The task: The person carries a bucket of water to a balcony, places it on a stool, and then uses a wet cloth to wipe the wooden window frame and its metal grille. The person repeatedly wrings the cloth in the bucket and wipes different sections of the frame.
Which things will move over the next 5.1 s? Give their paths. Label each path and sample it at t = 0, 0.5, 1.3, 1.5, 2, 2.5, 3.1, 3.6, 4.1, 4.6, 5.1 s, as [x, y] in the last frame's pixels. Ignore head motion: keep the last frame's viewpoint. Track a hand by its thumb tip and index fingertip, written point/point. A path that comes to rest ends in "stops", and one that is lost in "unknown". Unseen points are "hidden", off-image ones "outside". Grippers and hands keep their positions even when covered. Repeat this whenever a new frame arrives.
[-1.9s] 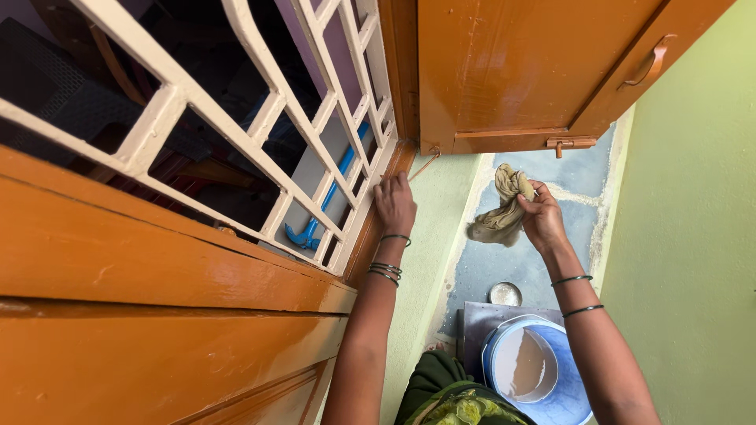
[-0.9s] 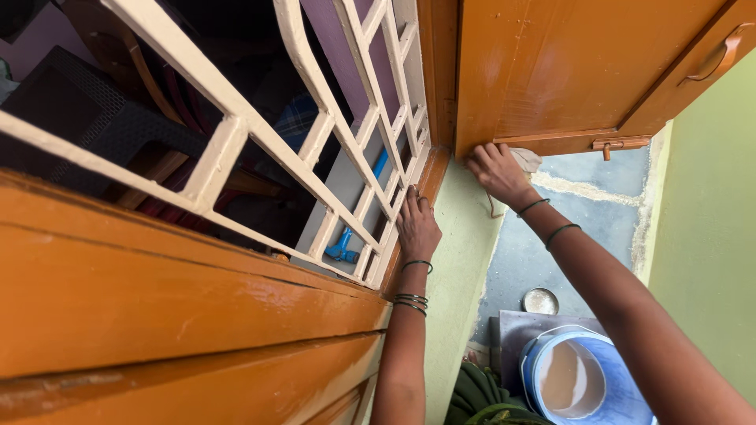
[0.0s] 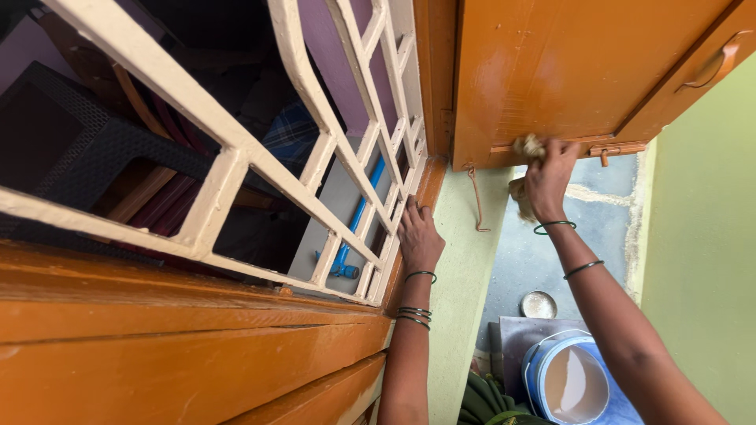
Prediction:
beige cleaning cloth: [527, 169] [508, 153] [581, 146] [592, 172] [607, 212] [571, 224] [556, 232] [594, 231] [725, 138] outside outside
left hand: [429, 232]/[424, 211] [430, 227]/[423, 211] [482, 118]/[501, 75] [479, 127]/[496, 78] [599, 202]/[592, 182] [582, 197]/[587, 183] [563, 190]/[565, 183] [577, 221]/[577, 213] [618, 197]/[626, 174] [537, 76]/[504, 19] [523, 61]/[502, 30]
right hand: [536, 160]/[539, 146] [504, 169]/[497, 146] [574, 154]/[567, 141] [600, 153]/[602, 142] [629, 186]/[621, 164] [622, 216]/[618, 209] [588, 240]/[590, 216] [674, 201]/[675, 190] [681, 161]/outside outside [746, 16]/outside

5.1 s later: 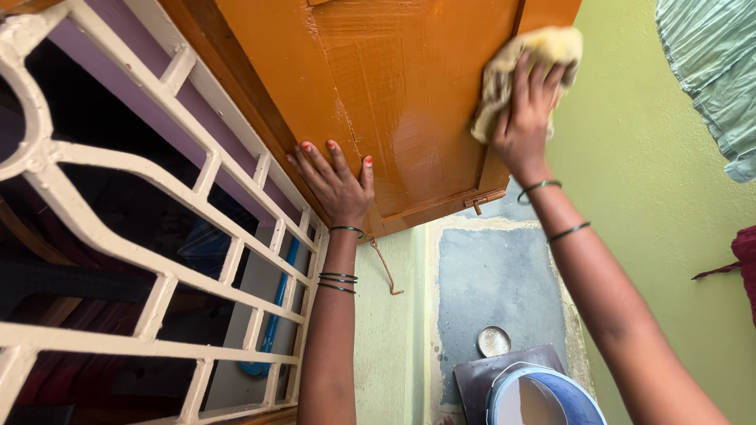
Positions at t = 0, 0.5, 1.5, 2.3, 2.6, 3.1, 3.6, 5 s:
beige cleaning cloth: [520, 77] [503, 178] [466, 149] [414, 157] [405, 209] [336, 136] [342, 221] [345, 242]
left hand: [366, 158]/[330, 145] [362, 158]/[330, 143] [363, 159]/[330, 146] [359, 191]/[333, 164] [349, 262]/[339, 245] [331, 301]/[330, 285] [318, 322]/[289, 318] [327, 315]/[301, 295]
right hand: [510, 104]/[525, 59] [493, 188]/[511, 163] [479, 169]/[469, 138] [380, 173]/[370, 148] [396, 220]/[379, 199] [329, 165]/[310, 137] [351, 256]/[328, 224] [334, 268]/[336, 240]

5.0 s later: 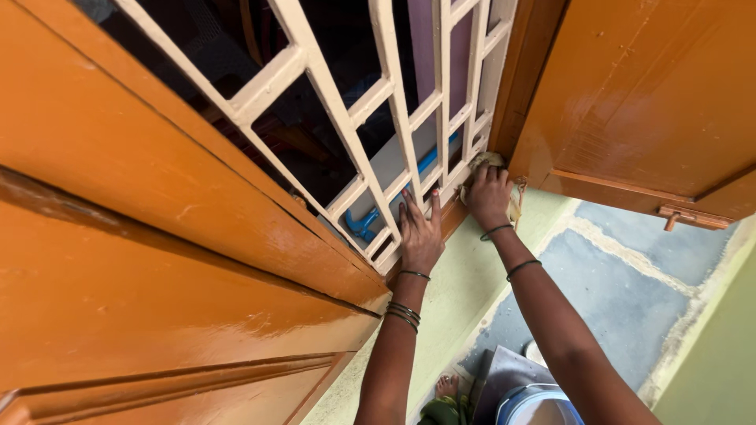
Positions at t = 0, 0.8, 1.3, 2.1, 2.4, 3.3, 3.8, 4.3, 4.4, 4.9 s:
beige cleaning cloth: [491, 172] [485, 153] [469, 199] [477, 185] [479, 188] [485, 189] [482, 206] [461, 232] [455, 230] [416, 259]
left hand: [441, 224]/[433, 191] [428, 224]/[432, 193] [429, 226]/[432, 192] [430, 228]/[431, 193] [431, 227]/[432, 194] [431, 228]/[432, 193] [430, 242]/[432, 201] [388, 315]/[394, 299] [364, 313]/[352, 303] [358, 304]/[341, 302]
right hand: [465, 190]/[484, 165] [475, 179]/[491, 152] [460, 215]/[473, 190] [475, 198]/[482, 171] [470, 197]/[482, 168] [470, 214]/[480, 181] [476, 234]/[469, 199] [480, 250]/[458, 221] [467, 247]/[450, 219] [435, 276]/[422, 263]

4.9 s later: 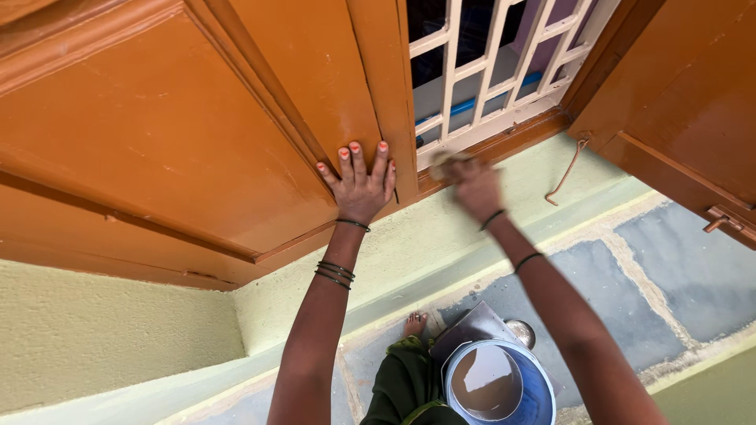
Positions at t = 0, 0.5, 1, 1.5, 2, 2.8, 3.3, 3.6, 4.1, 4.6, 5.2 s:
beige cleaning cloth: [451, 169] [447, 197] [467, 199] [520, 167] [527, 154] [542, 141] [530, 145] [510, 142] [492, 144] [502, 144] [485, 165]
right hand: [462, 190]/[455, 175] [441, 199]/[429, 182] [448, 191]/[445, 174] [496, 178]/[497, 169] [511, 163]/[508, 146] [527, 153]/[532, 129] [519, 156]/[527, 133] [507, 143]/[506, 118] [477, 161]/[480, 152] [490, 163]/[486, 132] [473, 175]/[467, 167]

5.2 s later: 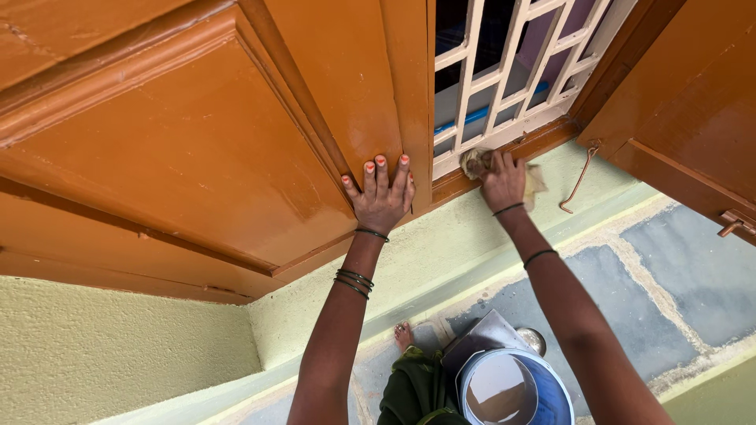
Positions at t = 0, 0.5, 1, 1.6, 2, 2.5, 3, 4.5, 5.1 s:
beige cleaning cloth: [496, 172] [531, 157] [453, 195] [472, 194] [453, 234] [426, 233] [420, 237] [521, 187] [561, 133]
right hand: [484, 183]/[478, 175] [524, 170]/[514, 149] [454, 211]/[443, 192] [467, 207]/[454, 190] [425, 236]/[438, 205] [422, 227]/[428, 207] [419, 234]/[410, 222] [507, 188]/[493, 168] [544, 144]/[563, 121]

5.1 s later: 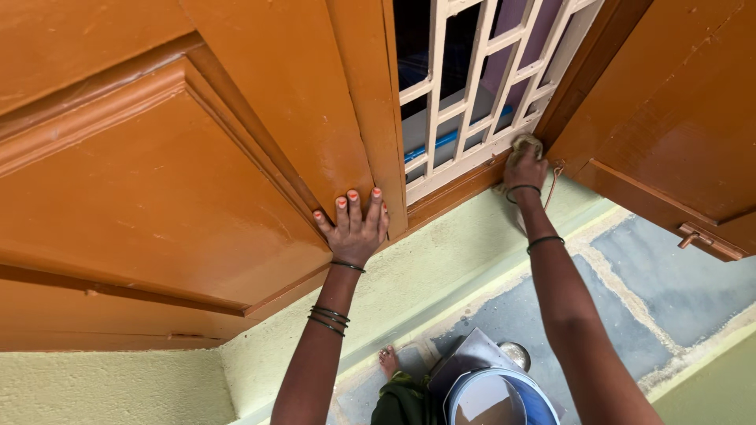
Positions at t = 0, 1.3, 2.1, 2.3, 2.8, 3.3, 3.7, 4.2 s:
beige cleaning cloth: [526, 153] [483, 192] [459, 227] [457, 232] [462, 288] [423, 333] [351, 394] [43, 283]
left hand: [381, 205]/[374, 188] [380, 205]/[375, 188] [381, 204]/[375, 186] [382, 205]/[376, 186] [380, 239]/[376, 202] [344, 340]/[338, 307] outside/[151, 410] outside
right hand: [511, 164]/[527, 142] [453, 192]/[461, 190] [440, 241]/[421, 215] [440, 243]/[419, 223] [462, 276]/[434, 258] [428, 323]/[406, 292] [347, 383]/[323, 346] [28, 289]/outside

